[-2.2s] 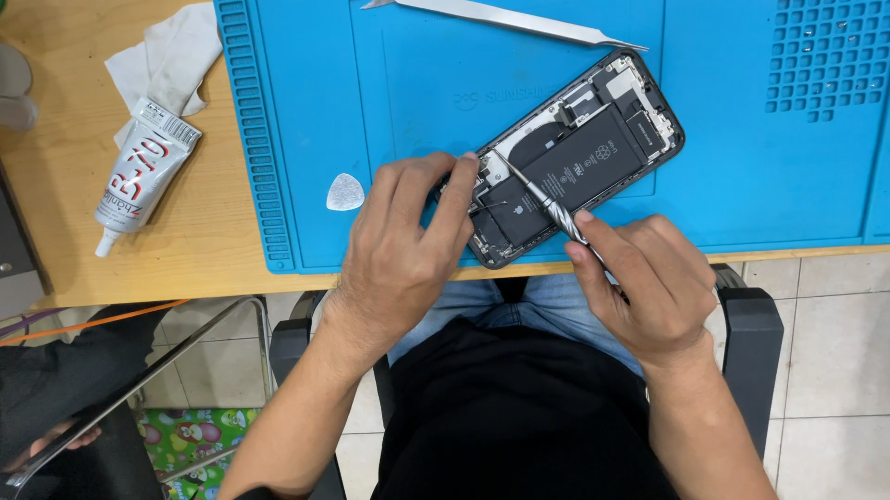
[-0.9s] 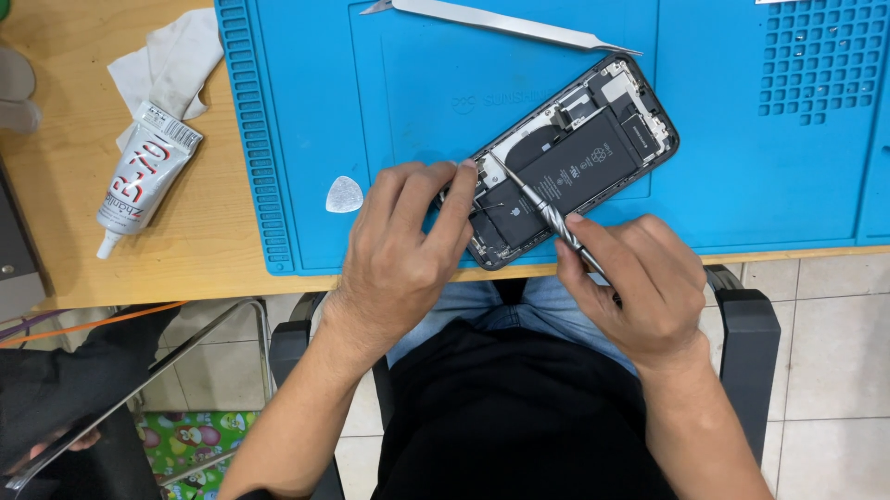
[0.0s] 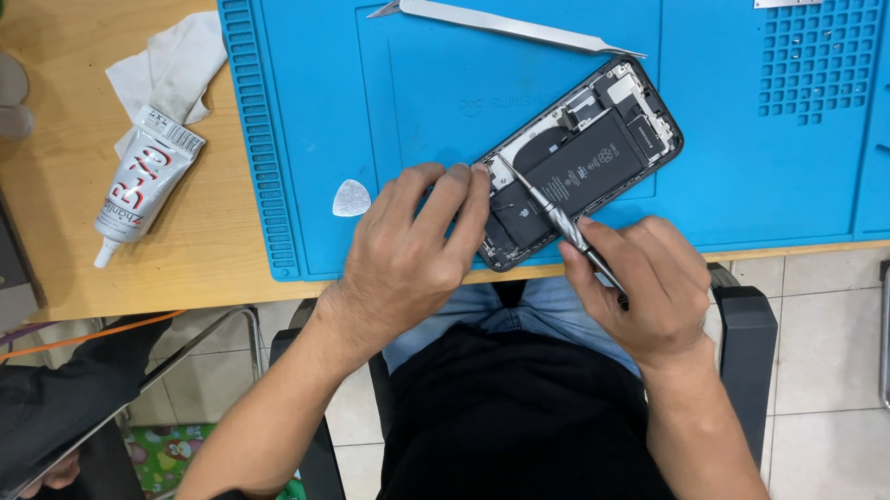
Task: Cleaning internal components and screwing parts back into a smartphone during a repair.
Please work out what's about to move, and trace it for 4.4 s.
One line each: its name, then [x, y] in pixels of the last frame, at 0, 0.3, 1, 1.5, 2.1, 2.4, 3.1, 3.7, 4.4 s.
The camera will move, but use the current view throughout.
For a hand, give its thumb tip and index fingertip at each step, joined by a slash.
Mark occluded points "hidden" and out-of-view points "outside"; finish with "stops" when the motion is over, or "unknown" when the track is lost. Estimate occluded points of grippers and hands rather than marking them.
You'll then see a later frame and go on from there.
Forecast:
silver precision screwdriver: [563, 224] [565, 225] [568, 225] [569, 223] [575, 217] [581, 220] [594, 217] [693, 195] outside
left hand: [477, 182]/[482, 169] [475, 179]/[480, 172] [473, 181]/[479, 171] [473, 182]/[478, 170] [469, 179]/[477, 169] [455, 182]/[472, 161] [473, 158]/[464, 160] [472, 165]/[470, 168] [481, 164]/[465, 140]
right hand: [563, 244]/[582, 226] [565, 242]/[583, 224] [566, 238]/[589, 223] [565, 239]/[589, 220] [572, 233]/[593, 216] [585, 233]/[605, 219] [602, 235]/[617, 217] [704, 193]/[714, 182] outside

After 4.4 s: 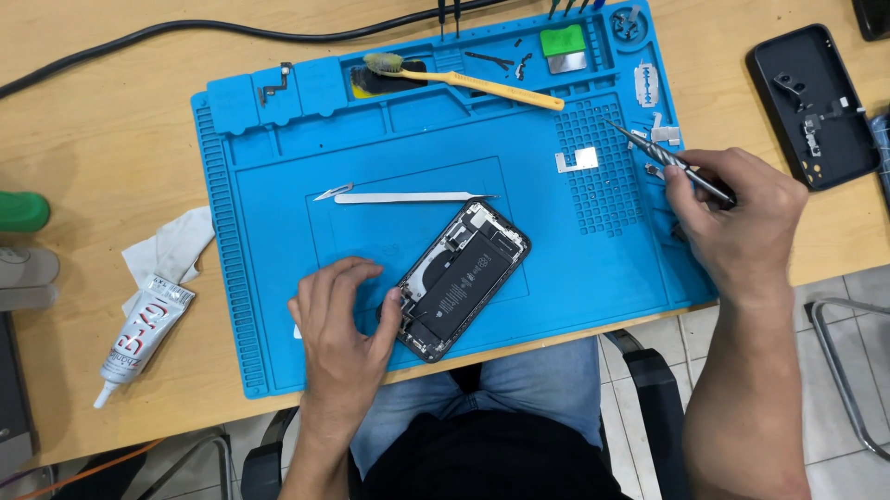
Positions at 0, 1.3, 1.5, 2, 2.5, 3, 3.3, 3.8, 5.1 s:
silver precision screwdriver: [669, 161] [462, 426] [459, 418] [486, 327] [470, 327] [466, 324] stops
left hand: [396, 289]/[383, 274] [361, 427]/[376, 417] [365, 414]/[375, 406] [374, 318]/[380, 296] [379, 307]/[394, 292] [384, 309]/[399, 291] stops
right hand: [673, 166]/[678, 162] [493, 431]/[504, 399] [481, 426]/[490, 397] [491, 335]/[498, 320] [476, 334]/[484, 322] stops

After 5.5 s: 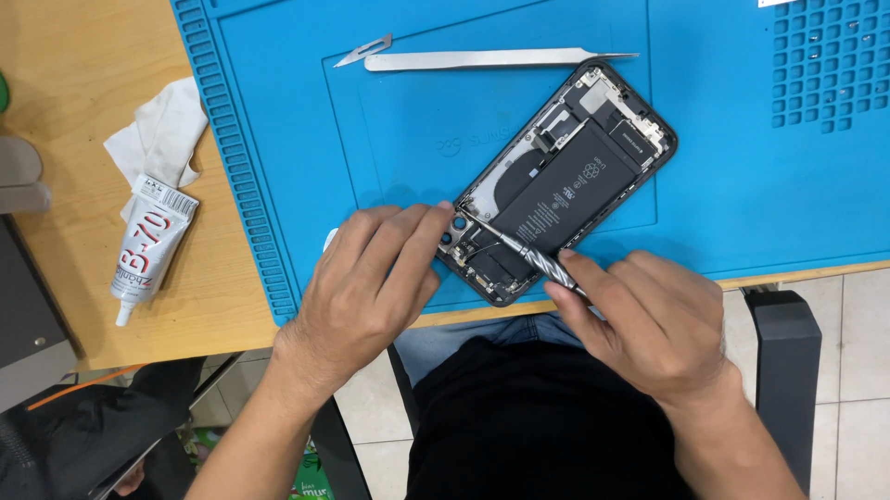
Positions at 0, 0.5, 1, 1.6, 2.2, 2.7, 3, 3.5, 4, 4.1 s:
left hand: [412, 237]/[444, 208] [410, 234]/[443, 201] [409, 235]/[443, 201] [415, 235]/[445, 201] [424, 236]/[450, 216] [448, 200]/[437, 217] [420, 198]/[423, 227] [429, 203]/[425, 224] [446, 211]/[433, 221] [449, 215]/[435, 219]

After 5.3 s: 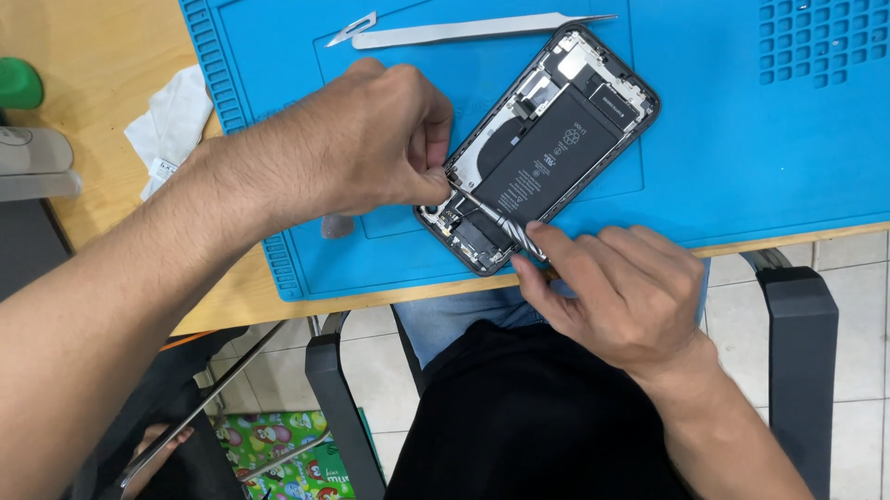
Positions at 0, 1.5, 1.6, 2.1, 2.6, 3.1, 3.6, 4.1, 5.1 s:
silver precision screwdriver: [526, 240] [526, 238] [526, 241] [527, 241] [529, 238] [658, 206] [654, 205] [654, 204] outside
opened smartphone: [537, 149] [537, 149] [537, 149] [537, 149] [537, 149] [525, 162] stops
left hand: [426, 182]/[418, 184] [428, 183]/[421, 185] [427, 182]/[421, 184] [429, 183]/[422, 185] [430, 182]/[419, 185] [513, 273]/[426, 172] [513, 267]/[427, 171] [511, 268]/[425, 170] [446, 293]/[402, 243]
right hand: [524, 250]/[539, 237] [525, 249]/[540, 227] [526, 247]/[538, 233] [520, 251]/[535, 226] [525, 244]/[536, 223] [679, 232]/[695, 199] [672, 228]/[683, 201] [673, 226]/[686, 197] [826, 345]/outside

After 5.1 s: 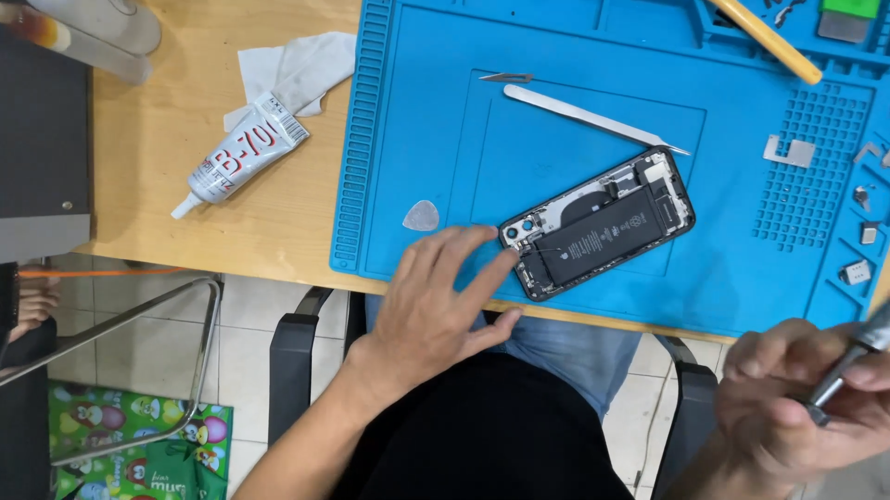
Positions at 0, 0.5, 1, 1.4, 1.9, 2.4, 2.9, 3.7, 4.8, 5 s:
silver precision screwdriver: [868, 342] [769, 381] [783, 348] [638, 280] [630, 279] [625, 280] [622, 277] [444, 148] [481, 161] [481, 161]
left hand: [524, 302]/[511, 249] [509, 293]/[511, 250] [520, 282]/[523, 244] [521, 280]/[523, 241] [522, 279]/[524, 243] [523, 280]/[525, 242] [527, 287]/[528, 240] [514, 305]/[527, 247] [513, 298]/[515, 243] [513, 295]/[509, 235]
right hand: [781, 408]/[845, 370] [800, 467]/[781, 428] [757, 347]/[752, 322] [597, 267]/[610, 257] [586, 261]/[604, 256] [582, 261]/[597, 258] [581, 259]/[592, 252] [465, 145]/[456, 137] [878, 197]/[874, 199] [881, 194]/[873, 195]

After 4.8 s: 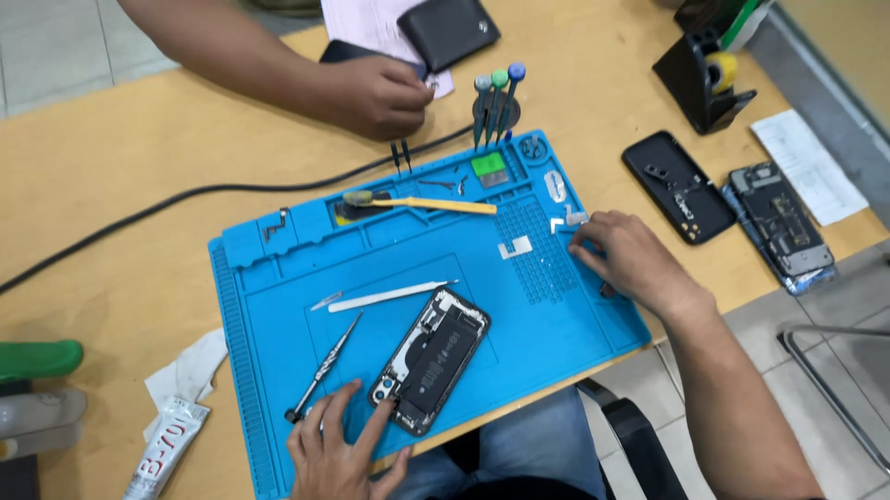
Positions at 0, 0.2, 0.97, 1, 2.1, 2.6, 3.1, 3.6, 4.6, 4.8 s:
tiny phone camera component: hidden hidden [577, 244] [576, 243] [574, 352] [471, 432] [333, 425] [370, 392] stops
left hand: [408, 444]/[387, 401] [410, 440]/[384, 396] [409, 448]/[388, 401] [410, 448]/[389, 401] [466, 457]/[461, 424] [452, 444]/[445, 432] [334, 432]/[334, 428] [368, 391]/[366, 391] [366, 385]/[365, 391] [361, 394]/[365, 388]
right hand: [571, 249]/[575, 248] [572, 246]/[574, 246] [580, 249]/[575, 242] [580, 249]/[576, 242] [584, 351]/[590, 344] [498, 418]/[497, 409] [453, 402]/[392, 355] [440, 406]/[398, 360] [414, 426]/[389, 385] [412, 432]/[391, 384]

